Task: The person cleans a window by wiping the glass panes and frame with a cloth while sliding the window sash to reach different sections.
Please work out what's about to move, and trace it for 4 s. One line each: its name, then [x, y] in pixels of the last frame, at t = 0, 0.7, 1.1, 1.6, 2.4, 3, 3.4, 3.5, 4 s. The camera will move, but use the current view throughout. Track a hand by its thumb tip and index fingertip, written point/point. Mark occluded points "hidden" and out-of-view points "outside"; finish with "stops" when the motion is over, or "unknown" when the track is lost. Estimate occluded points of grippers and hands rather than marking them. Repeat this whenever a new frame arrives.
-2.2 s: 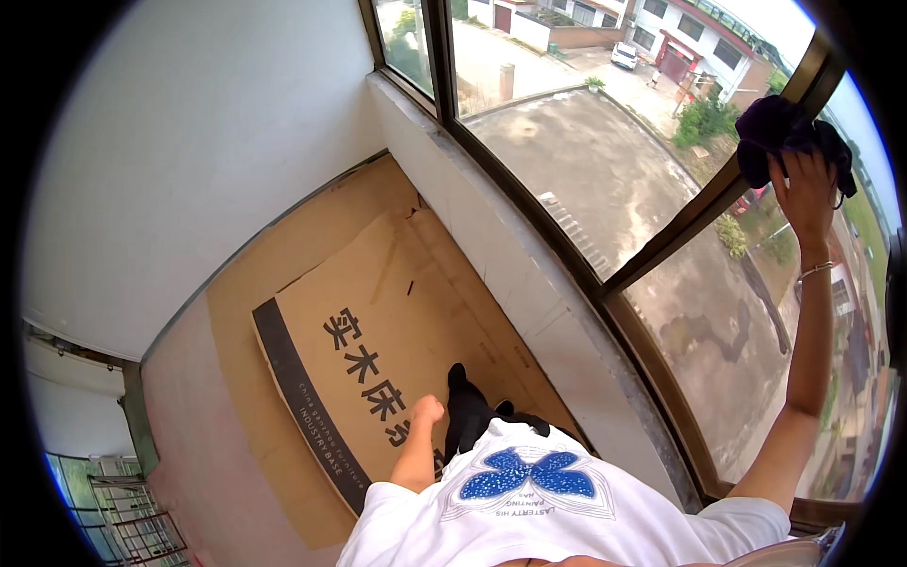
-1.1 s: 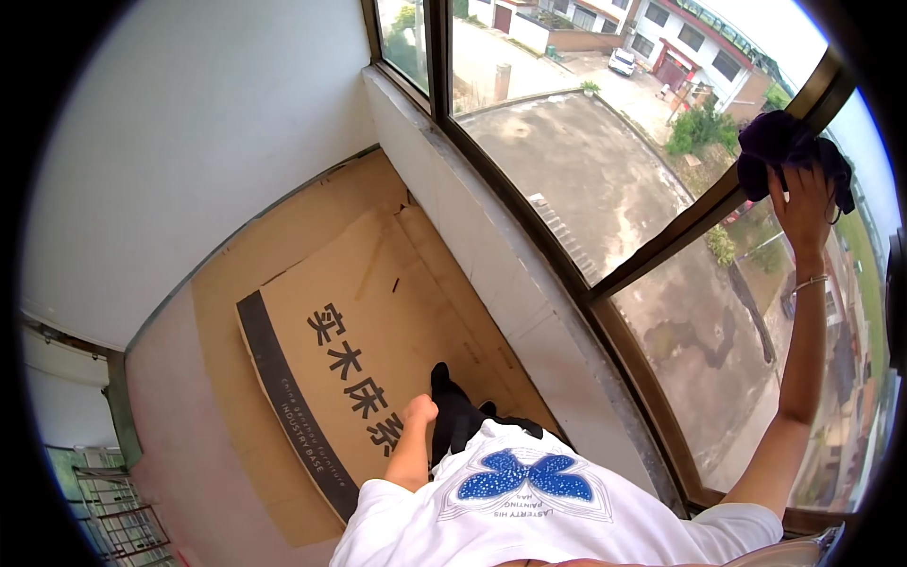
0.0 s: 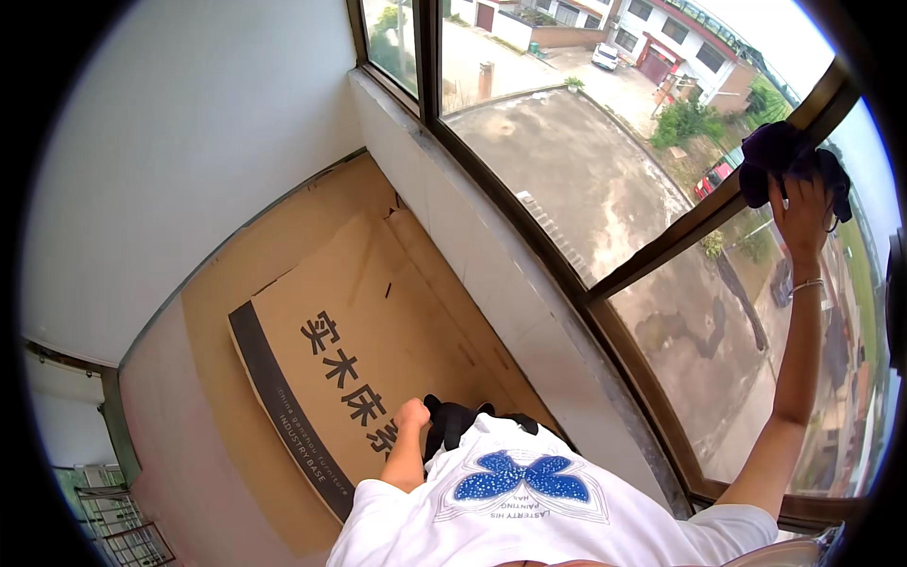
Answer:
dark purple cloth: [791, 166] [795, 170] [795, 171] [795, 172] [795, 170] [768, 163] [763, 158] stops
left hand: [420, 408]/[422, 408] [379, 390]/[380, 393] [371, 397]/[373, 404] [378, 401]/[380, 404] [373, 404]/[374, 410] [377, 406]/[378, 407] [407, 412]/[407, 411] [411, 415]/[411, 414] [398, 428]/[398, 424]

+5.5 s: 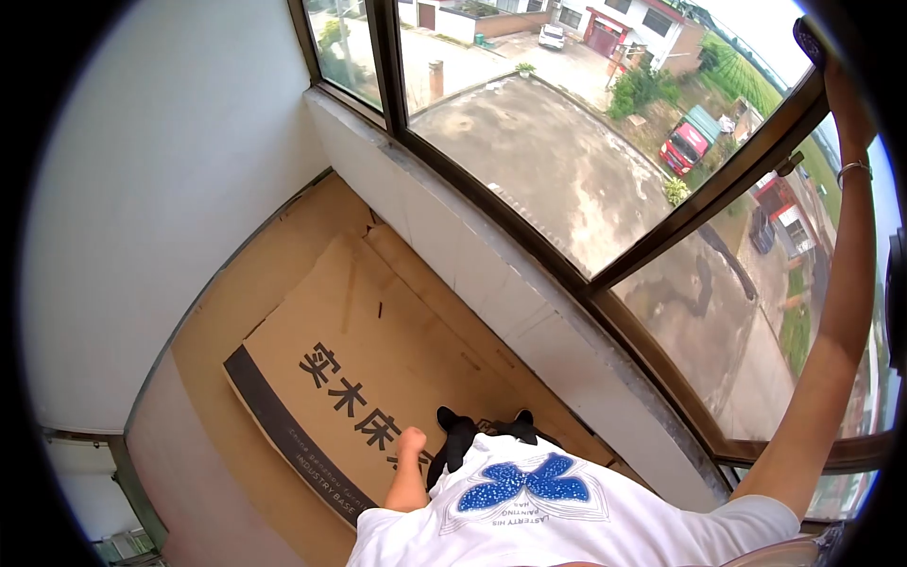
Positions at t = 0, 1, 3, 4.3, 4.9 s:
left hand: [417, 436]/[420, 438] [404, 436]/[406, 437] [405, 423]/[406, 420] unknown

